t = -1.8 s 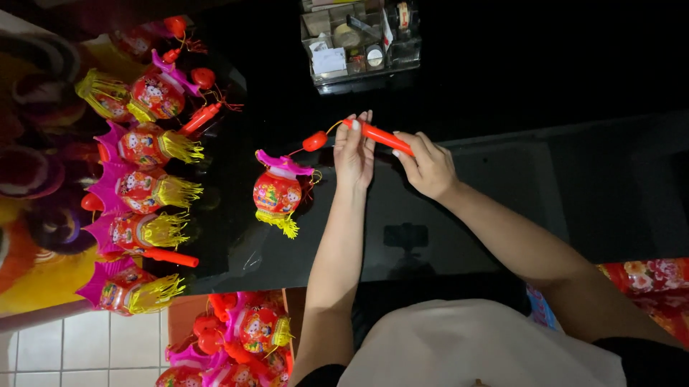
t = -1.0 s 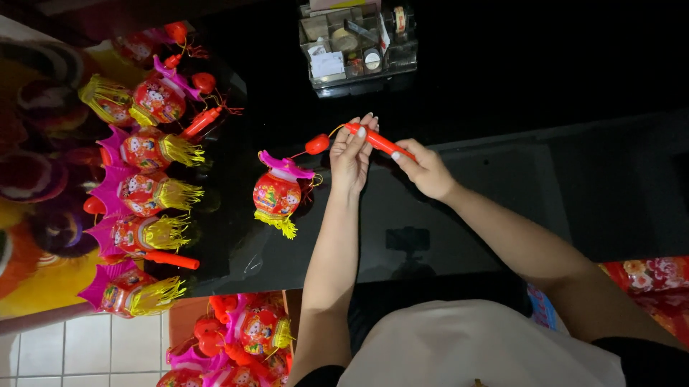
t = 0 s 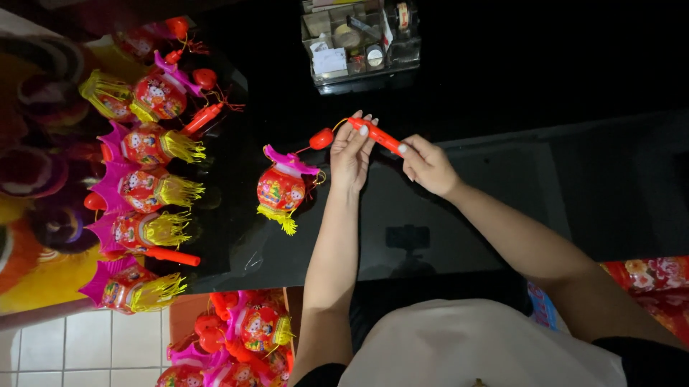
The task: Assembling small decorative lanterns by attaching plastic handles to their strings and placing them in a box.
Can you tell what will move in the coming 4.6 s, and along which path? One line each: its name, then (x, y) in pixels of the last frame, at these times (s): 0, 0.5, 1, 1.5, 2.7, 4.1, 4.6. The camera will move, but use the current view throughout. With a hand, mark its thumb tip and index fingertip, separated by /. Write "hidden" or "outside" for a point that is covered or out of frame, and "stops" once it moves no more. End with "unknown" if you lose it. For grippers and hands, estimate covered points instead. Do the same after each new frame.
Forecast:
red plastic tube handle: (385, 140) (397, 146) (395, 143) (399, 144) (395, 147) (396, 152) (398, 146)
left hand: (367, 128)/(360, 114) (373, 130)/(366, 113) (375, 131)/(367, 115) (376, 132)/(369, 118) (375, 135)/(367, 123) (389, 139)/(378, 129) (391, 139)/(395, 123)
right hand: (404, 148)/(396, 150) (409, 140)/(396, 152) (407, 133)/(401, 160) (413, 136)/(401, 146) (394, 158)/(397, 139) (393, 160)/(390, 148) (400, 148)/(398, 161)

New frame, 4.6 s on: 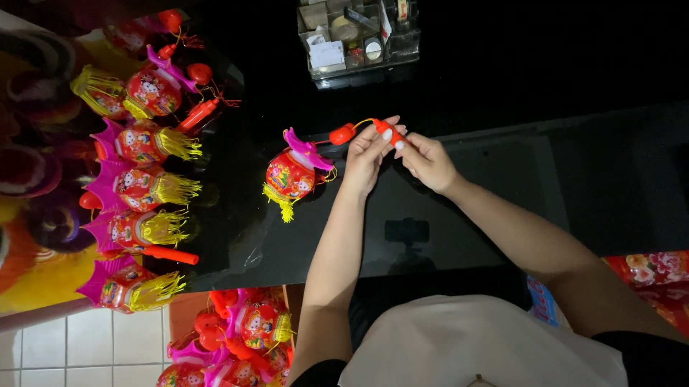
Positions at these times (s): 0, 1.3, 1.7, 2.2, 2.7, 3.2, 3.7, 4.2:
red lantern with pink top and yellow tassel: (291, 175) (291, 175) (291, 175) (340, 189) (376, 194) (384, 184) (394, 194) (400, 214)
red plastic tube handle: (398, 141) (406, 147) (419, 153) (426, 169) (424, 175) (423, 183) (429, 175) (444, 175)
left hand: (390, 133)/(395, 117) (402, 141)/(403, 121) (334, 146)/(309, 118) (352, 172)/(318, 157) (359, 190)/(355, 166) (351, 180)/(386, 176) (383, 224)/(376, 171) (404, 247)/(398, 223)
right hand: (400, 142)/(398, 155) (403, 142)/(405, 160) (403, 138)/(403, 153) (422, 158)/(420, 165) (425, 171)/(417, 166) (432, 171)/(420, 176) (424, 177)/(419, 181) (430, 194)/(423, 191)

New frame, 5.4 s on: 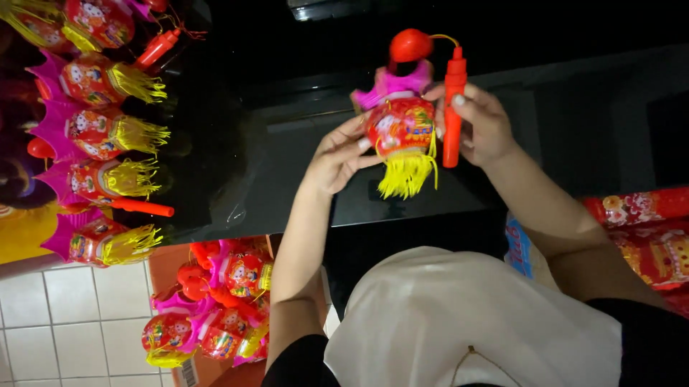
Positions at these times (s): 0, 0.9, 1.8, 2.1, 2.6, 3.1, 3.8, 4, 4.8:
red lantern with pink top and yellow tassel: (401, 127) (384, 123) (355, 117) (303, 107) (265, 100) stops
red plastic tube handle: (453, 115) (435, 125) (418, 96) (418, 103) (418, 96) (405, 89) (404, 75) (400, 77) (408, 75)
left hand: (366, 146)/(375, 114) (358, 128)/(377, 124) (370, 142)/(340, 102) (297, 120)/(260, 104) (408, 83)/(413, 56) (386, 79)/(389, 64) (372, 71)/(372, 57) (370, 71)/(368, 57) (373, 71)/(371, 64)
right hand: (456, 99)/(432, 90) (447, 110)/(423, 102) (407, 110)/(410, 80) (410, 88)/(409, 74) (414, 85)/(403, 78) (407, 89)/(401, 102) (416, 86)/(420, 69) (420, 85)/(420, 92) (416, 83)/(421, 67)

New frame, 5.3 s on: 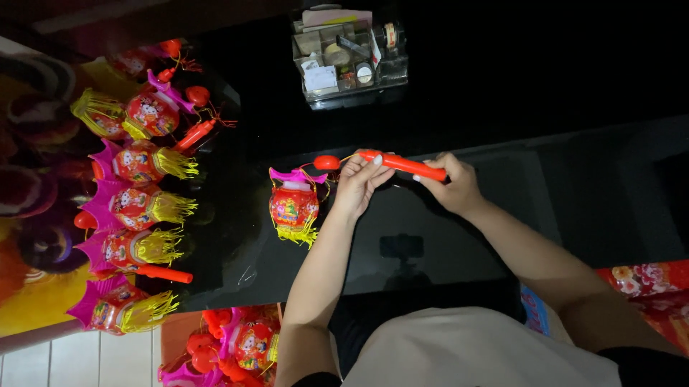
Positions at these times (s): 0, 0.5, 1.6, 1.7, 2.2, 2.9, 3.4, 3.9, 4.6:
red plastic tube handle: (410, 167) (411, 169) (442, 150) (451, 153) (410, 177) (407, 150) (399, 118) (408, 175) (404, 176)
blue and white battery: hidden hidden (394, 182) (391, 180) (374, 178) (367, 161) (360, 146) stops
blue and white battery: hidden hidden (395, 196) (392, 195) (395, 179) (399, 156) (385, 125) (393, 125) (393, 125)
left hand: (381, 158)/(379, 153) (377, 154)/(379, 152) (392, 162)/(406, 166) (390, 160)/(405, 165) (368, 155)/(389, 146) (379, 155)/(373, 154) (380, 156)/(377, 152) (376, 155)/(376, 156) (379, 160)/(376, 149)
right hand: (417, 176)/(428, 165) (414, 179)/(422, 166) (460, 134)/(448, 135) (468, 129)/(454, 138) (392, 194)/(394, 174) (396, 163)/(393, 148) (389, 120)/(396, 100) (410, 181)/(409, 175) (404, 182)/(410, 175)

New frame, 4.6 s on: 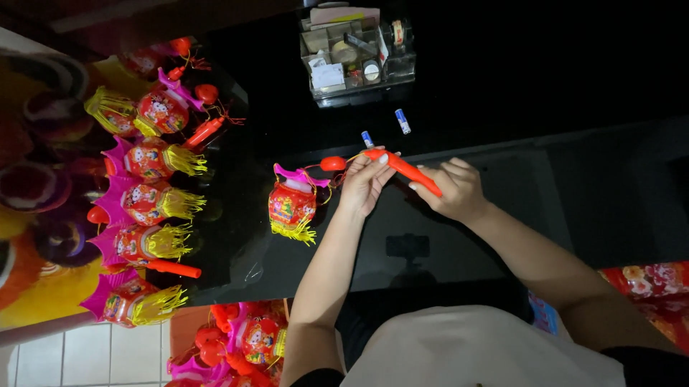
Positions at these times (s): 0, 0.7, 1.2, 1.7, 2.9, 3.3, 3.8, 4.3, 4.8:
right hand: (412, 178)/(417, 172) (411, 185)/(428, 182) (418, 181)/(427, 195) (426, 172)/(426, 170) (412, 181)/(421, 174) (415, 181)/(417, 184) (415, 181)/(418, 177) (418, 180)/(415, 181) (414, 177)/(414, 187)

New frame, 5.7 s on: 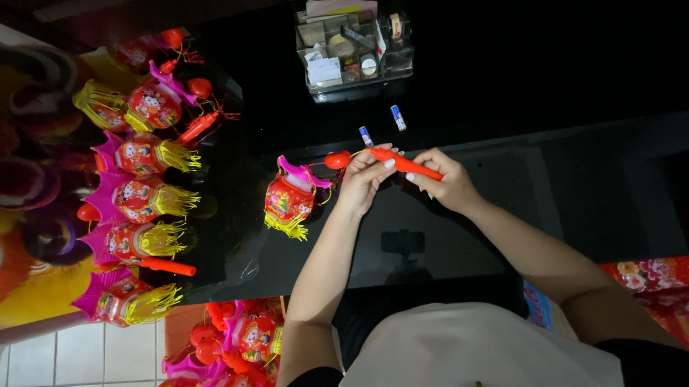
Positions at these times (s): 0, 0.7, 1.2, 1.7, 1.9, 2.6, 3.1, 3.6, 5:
red lantern with pink top and yellow tassel: (289, 199) (289, 199) (303, 189) (362, 216) (368, 206) (380, 218) (335, 276) (200, 345) (198, 344)
red plastic tube handle: (412, 167) (417, 166) (415, 165) (414, 192) (418, 194) (421, 219) (353, 214) (216, 309) hidden
left hand: (394, 163)/(390, 144) (404, 211)/(394, 172) (331, 197)/(268, 153) (339, 214)/(360, 205) (356, 220)/(363, 201) (377, 248)/(381, 221) (315, 276)/(316, 258) (172, 351)/(188, 368) unknown
right hand: (410, 177)/(412, 166) (423, 176)/(421, 170) (427, 165)/(405, 160) (420, 213)/(400, 188) (423, 216)/(407, 193) (408, 214)/(404, 199) (355, 243)/(343, 226) (221, 315)/(214, 314) (458, 207)/(451, 202)

